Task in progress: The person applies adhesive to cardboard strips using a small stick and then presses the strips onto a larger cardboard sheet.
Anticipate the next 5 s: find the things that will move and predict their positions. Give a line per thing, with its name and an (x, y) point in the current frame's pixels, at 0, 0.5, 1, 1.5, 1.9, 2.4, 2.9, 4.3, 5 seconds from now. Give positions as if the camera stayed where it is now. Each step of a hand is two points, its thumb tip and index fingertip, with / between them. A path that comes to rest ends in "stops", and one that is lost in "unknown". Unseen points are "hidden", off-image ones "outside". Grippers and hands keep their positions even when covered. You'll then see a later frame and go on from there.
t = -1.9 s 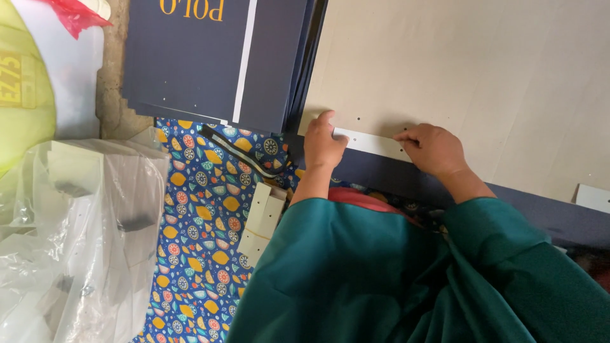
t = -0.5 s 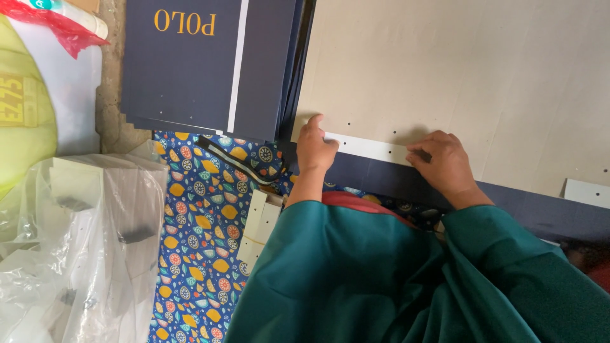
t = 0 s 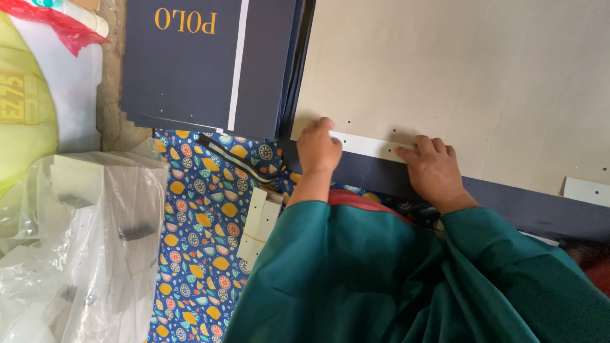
short white cardboard strip with holes: (368, 147) (374, 143) (374, 143) (370, 149) (372, 146) (373, 141) (376, 118) (404, 155) (424, 165)
long white cardboard strip with holes: (591, 191) (591, 191) (591, 191) (591, 191) (591, 191) (591, 191) (591, 191) (591, 191) (536, 182)
large beige cardboard sheet: (462, 88) (462, 88) (462, 88) (462, 88) (462, 88) (487, 79) (484, 65) (528, 83) (528, 83)
left hand: (333, 139)/(330, 129) (364, 145)/(348, 133) (364, 143)/(346, 129) (349, 153)/(344, 132) (338, 147)/(342, 141) (336, 139)/(346, 135) (339, 117)/(353, 109) (367, 153)/(358, 130) (571, 207)/(571, 198)
right hand: (409, 159)/(399, 153) (383, 167)/(378, 155) (399, 169)/(392, 154) (404, 155)/(401, 148) (393, 170)/(398, 151) (394, 150)/(399, 146) (402, 127)/(404, 129) (462, 173)/(465, 151) outside

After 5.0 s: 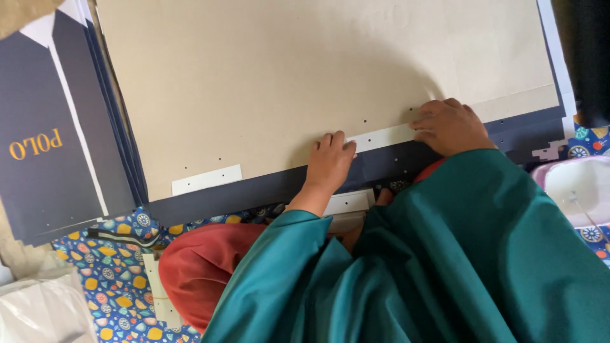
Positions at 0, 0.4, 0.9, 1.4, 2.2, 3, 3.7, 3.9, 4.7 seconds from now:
large beige cardboard sheet: (334, 74) (334, 74) (334, 74) (321, 67) (326, 65) (319, 61) stops
left hand: (353, 153)/(349, 148) (351, 143)/(348, 144) (348, 145)/(344, 144) (346, 136)/(341, 135) (347, 125)/(343, 125) (380, 163)/(375, 133) (386, 171)/(378, 136) (387, 171)/(378, 136) (392, 172)/(379, 134)
right hand: (418, 136)/(417, 128) (384, 148)/(379, 138) (413, 137)/(413, 122) (409, 106)/(412, 105) (427, 102)/(430, 97) (420, 122)/(417, 118) (405, 124)/(404, 120) (400, 126)/(398, 124) (403, 132)/(399, 128)

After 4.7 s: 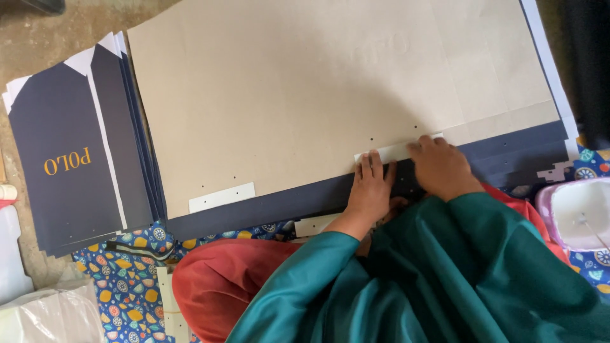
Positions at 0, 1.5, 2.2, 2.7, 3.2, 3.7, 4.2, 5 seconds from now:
long white cardboard strip with holes: (397, 152) (398, 153) (400, 152) (399, 151) (395, 156) (398, 156) (396, 156) (369, 115)
left hand: (405, 199)/(393, 160) (402, 199)/(389, 159) (368, 172)/(364, 157) (377, 184)/(365, 160) (373, 189)/(360, 158) (365, 176)/(357, 156) (363, 175)/(357, 158) (363, 162)/(362, 161)
right hand: (418, 158)/(414, 154) (427, 146)/(425, 148) (445, 146)/(438, 141) (389, 164)/(384, 165) (434, 139)/(429, 132) (435, 154)/(434, 136) (435, 150)/(437, 142) (403, 154)/(404, 147)

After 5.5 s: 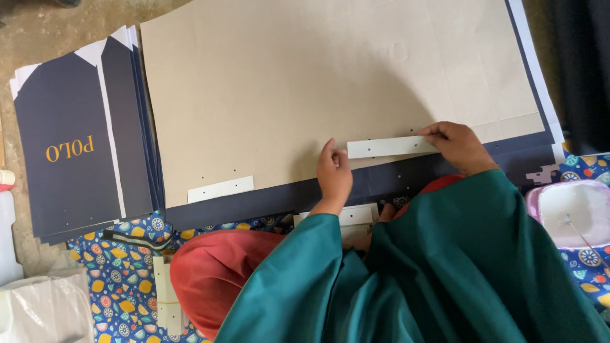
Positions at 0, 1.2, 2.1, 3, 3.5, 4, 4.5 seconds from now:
left hand: (342, 153)/(335, 143) (368, 159)/(362, 152) (369, 160)/(346, 140) (370, 167)/(359, 158) (368, 175)/(359, 158) (378, 190)/(360, 156) (363, 169)/(357, 158)
right hand: (429, 136)/(423, 131) (429, 140)/(426, 138) (428, 145)/(437, 133) (426, 143)/(435, 139) (432, 142)/(429, 140) (424, 166)/(419, 151) (422, 163)/(419, 143)

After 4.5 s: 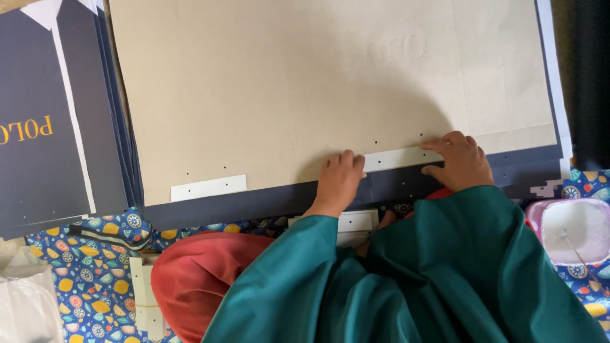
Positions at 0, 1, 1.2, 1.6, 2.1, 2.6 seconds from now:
large beige cardboard sheet: (334, 82) (334, 64) stops
left hand: (365, 173)/(358, 161) (357, 138)/(354, 136) (362, 156)/(358, 139) (357, 152)/(359, 126) (349, 155)/(359, 132) (342, 150)/(351, 140)
right hand: (426, 169)/(424, 148) (415, 138)/(423, 130) (413, 138)/(422, 131) (415, 138)/(422, 130) (417, 136)/(424, 129) (436, 134)/(445, 129)

